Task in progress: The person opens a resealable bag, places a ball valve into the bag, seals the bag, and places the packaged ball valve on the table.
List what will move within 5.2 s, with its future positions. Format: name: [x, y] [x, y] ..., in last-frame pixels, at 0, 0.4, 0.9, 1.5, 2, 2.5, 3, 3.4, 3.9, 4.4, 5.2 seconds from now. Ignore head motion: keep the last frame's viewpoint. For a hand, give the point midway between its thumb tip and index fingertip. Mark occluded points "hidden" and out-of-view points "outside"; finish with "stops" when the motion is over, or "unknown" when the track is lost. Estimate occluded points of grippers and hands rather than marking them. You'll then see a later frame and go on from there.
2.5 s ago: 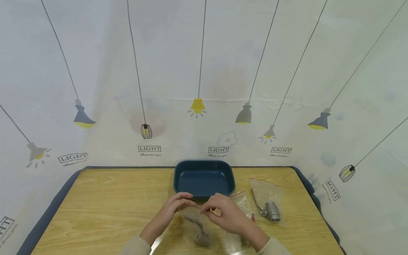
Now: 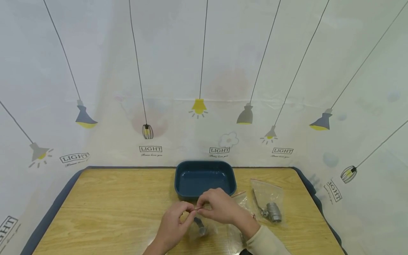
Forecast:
right hand: [197, 207] [198, 207] [199, 207] [201, 207] [202, 206] [204, 205] [205, 204] [207, 204] [209, 203] [211, 202] [215, 201]

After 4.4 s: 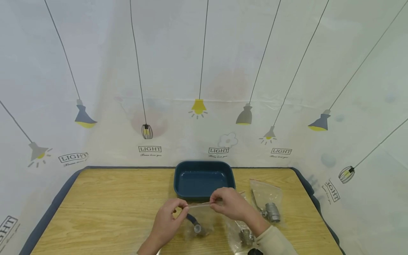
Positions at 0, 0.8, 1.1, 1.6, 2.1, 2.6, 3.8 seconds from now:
right hand: [210, 202] [214, 201] [216, 200] [218, 199] [218, 199] [200, 200] unknown

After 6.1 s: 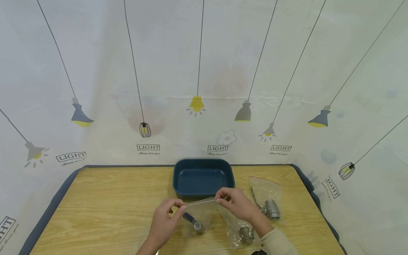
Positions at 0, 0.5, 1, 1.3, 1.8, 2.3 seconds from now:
clear resealable bag with blue-handled ball valve: [199, 219] [198, 218] [196, 218] [195, 217] [193, 224] [194, 227]
left hand: [187, 202] [184, 201] [183, 202] [180, 202] [173, 196] [168, 196]
right hand: [216, 197] [213, 195] [207, 204] [202, 208] [199, 217] [200, 218]

